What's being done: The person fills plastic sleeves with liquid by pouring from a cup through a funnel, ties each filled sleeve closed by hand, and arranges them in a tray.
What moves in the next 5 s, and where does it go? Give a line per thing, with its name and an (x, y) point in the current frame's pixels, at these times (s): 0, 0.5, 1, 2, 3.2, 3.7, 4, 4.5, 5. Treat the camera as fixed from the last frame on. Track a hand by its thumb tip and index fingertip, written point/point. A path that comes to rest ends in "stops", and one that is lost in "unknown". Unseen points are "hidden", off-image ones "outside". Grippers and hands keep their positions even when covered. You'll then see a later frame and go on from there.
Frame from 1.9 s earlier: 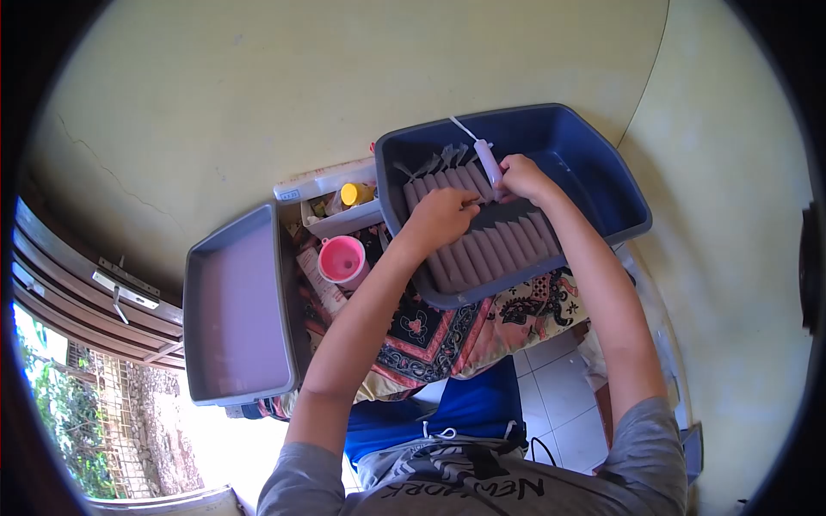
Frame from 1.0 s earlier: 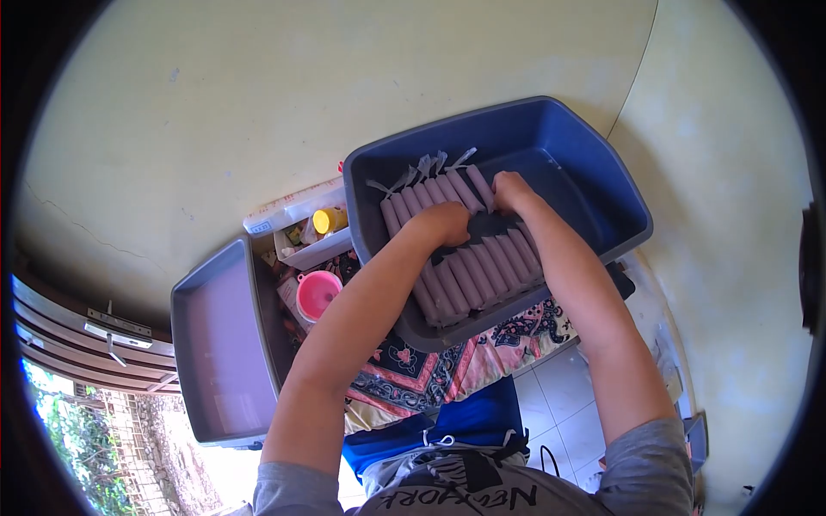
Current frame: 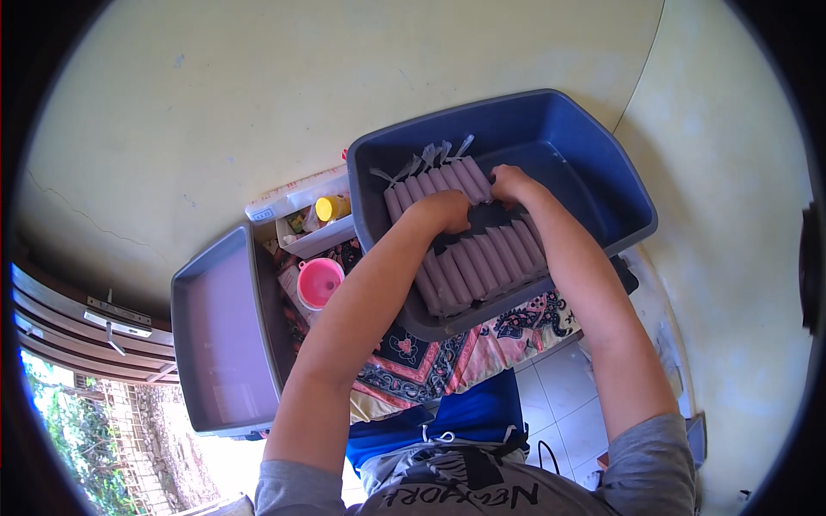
left hand: (465, 229)/(464, 216) (441, 145)/(436, 149) (377, 289)/(385, 281) (327, 365)/(319, 355) (336, 362)/(330, 358) (324, 361)/(317, 348) (349, 356)/(331, 334) (338, 360)/(334, 356) (334, 363)/(331, 358)
right hand: (499, 192)/(492, 177) (494, 179)/(492, 180) (468, 176)/(467, 170) (356, 364)/(357, 357) (355, 359)/(347, 353) (352, 355)/(349, 350) (357, 352)/(351, 346) (354, 352)/(352, 346) (343, 352)/(341, 347)

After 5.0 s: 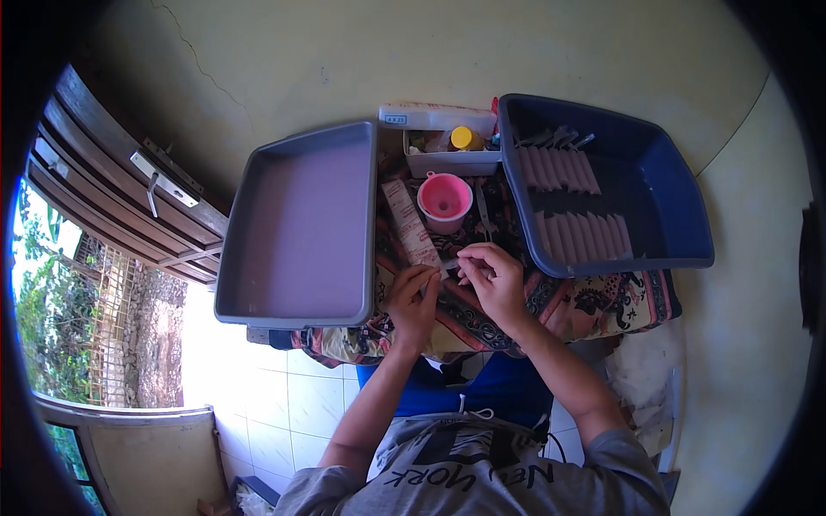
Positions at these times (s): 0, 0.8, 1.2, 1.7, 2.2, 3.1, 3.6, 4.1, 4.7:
clear plastic sleeve: (445, 267) (471, 279) (467, 294) (453, 281) (485, 299) (443, 298) (443, 303) (441, 289) (446, 270)
pink funnel: (444, 196) (444, 196) (444, 196) (444, 196) (444, 196) (442, 193) (441, 191) (434, 184) (486, 218)
left hand: (434, 277)/(434, 271) (433, 281)/(433, 262) (424, 258)/(436, 248) (428, 265)/(411, 238) (454, 295)/(446, 259) (433, 295)/(432, 292) (431, 297)/(429, 291) (433, 287)/(429, 281) (440, 270)/(437, 263)
right hand: (461, 263)/(461, 258) (500, 297)/(504, 289) (495, 324)/(507, 311) (502, 320)/(503, 303) (532, 305)/(532, 289) (427, 214)/(435, 206) (429, 214)/(429, 204) (440, 198)/(436, 181) (524, 241)/(521, 226)

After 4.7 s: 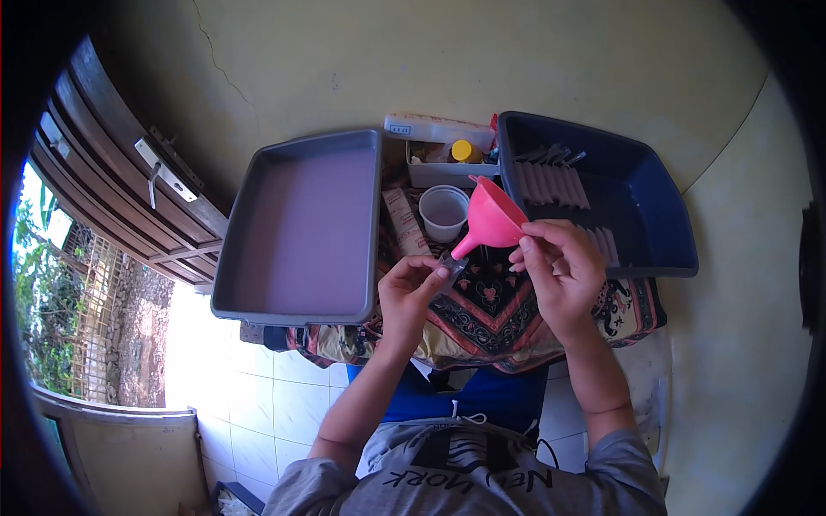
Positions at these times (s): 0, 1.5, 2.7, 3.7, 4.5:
clear plastic sleeve: (449, 271) (463, 284) (459, 283) (469, 302) (455, 307)
pink funnel: (492, 221) (509, 227) (508, 227) (496, 241) (498, 253)
left hand: (443, 270)/(440, 264) (454, 275)/(458, 271) (457, 278)/(451, 273) (465, 298)/(457, 292) (462, 289)/(458, 279)
right hand: (527, 240)/(524, 226) (545, 236)/(541, 223) (544, 235)/(542, 224) (532, 240)/(525, 230) (528, 278)/(524, 272)

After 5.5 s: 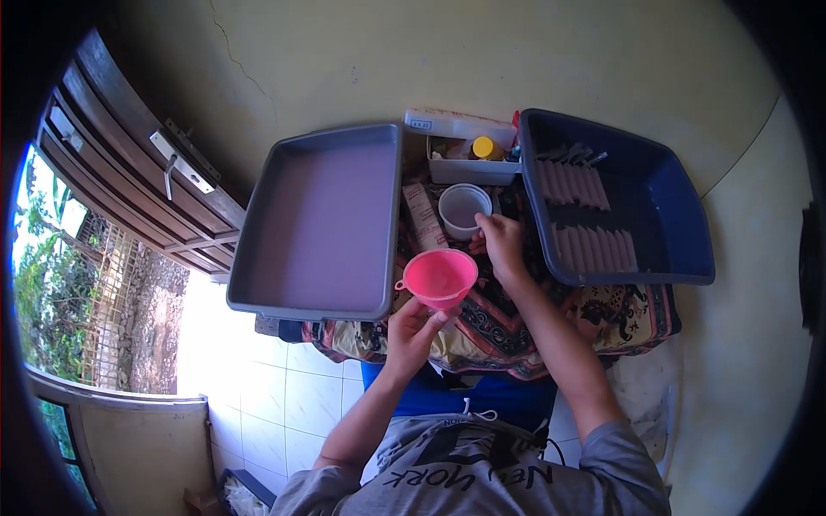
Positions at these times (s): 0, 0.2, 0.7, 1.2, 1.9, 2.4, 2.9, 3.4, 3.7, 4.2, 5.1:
clear plastic sleeve: (445, 322) (445, 324) (460, 321) (479, 316) (471, 310) (469, 303) (457, 296) (451, 291) stops
pink funnel: (439, 277) (438, 281) (470, 274) (488, 253) (475, 242) (471, 234) (449, 224) (438, 217) (438, 214) (455, 219) (466, 211)
translucent plastic cup: (465, 210) (466, 216) (494, 187) (506, 169) (493, 163) (502, 157) (490, 181) (478, 207) (478, 212) (474, 220) (466, 238)
left hand: (445, 314)/(446, 293) (446, 316)/(447, 297) (471, 315)/(470, 292) (491, 293)/(491, 268) (481, 278)/(480, 257) (479, 275)/(478, 254) (463, 266)/(463, 249) (453, 258)/(451, 240) (452, 254)/(450, 235) (462, 257)/(459, 237) (460, 266)/(458, 259)
right hand: (479, 212)/(478, 232) (482, 220)/(484, 238) (525, 197)/(530, 233) (546, 178)/(568, 219) (530, 179)/(555, 214) (535, 167)/(542, 208) (515, 189)/(513, 216) (482, 208)/(483, 229) (485, 211)/(482, 230) (501, 244)/(515, 211) (484, 228)/(484, 208)

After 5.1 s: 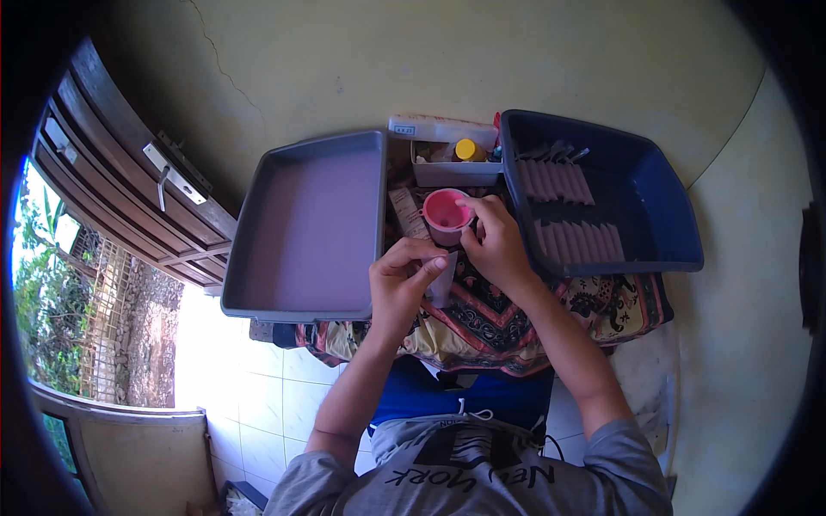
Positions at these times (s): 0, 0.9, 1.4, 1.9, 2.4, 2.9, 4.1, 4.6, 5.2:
clear plastic sleeve: (440, 284) (469, 311) (461, 312) (461, 317) (462, 323) (461, 317) (475, 289) (472, 297) (469, 305)
left hand: (444, 262)/(442, 255) (472, 304)/(481, 295) (472, 291)/(472, 293) (486, 310)/(484, 305) (471, 298)/(474, 300) (475, 313)/(476, 307) (486, 292)/(484, 280) (470, 289)/(475, 282) (475, 310)/(477, 301)
right hand: (467, 226)/(466, 206) (476, 275)/(476, 274) (486, 278)/(474, 259) (494, 308)/(506, 306) (485, 302)/(480, 283) (492, 300)/(494, 294) (489, 264)/(481, 273) (471, 280)/(479, 280) (481, 294)/(488, 294)

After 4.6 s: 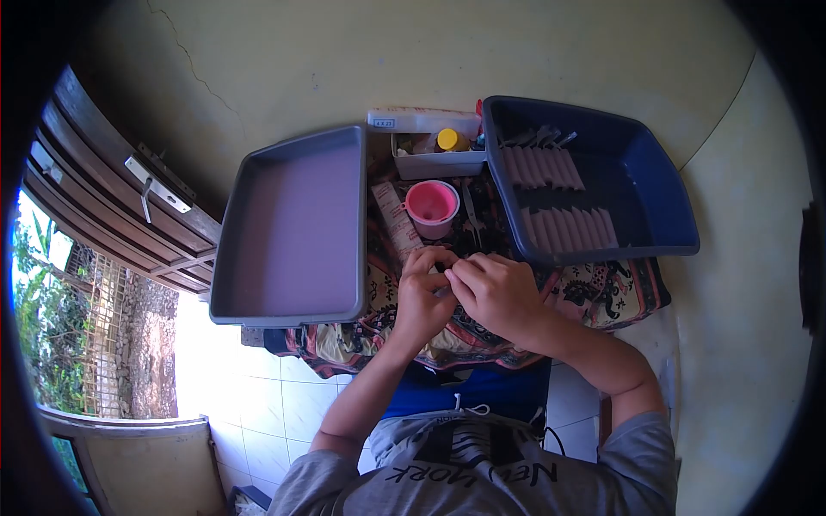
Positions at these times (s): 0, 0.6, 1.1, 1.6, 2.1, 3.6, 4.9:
left hand: (456, 284)/(461, 277) (463, 306)/(464, 296) (462, 302)/(460, 292) (466, 303)/(461, 293) (467, 297)/(459, 286) (465, 297)/(462, 288) (450, 288)/(451, 289)
right hand: (455, 275)/(464, 275) (467, 288)/(475, 288) (466, 295)/(473, 299) (474, 298)/(485, 294) (477, 296)/(480, 294) (477, 286)/(480, 275) (478, 306)/(474, 296)

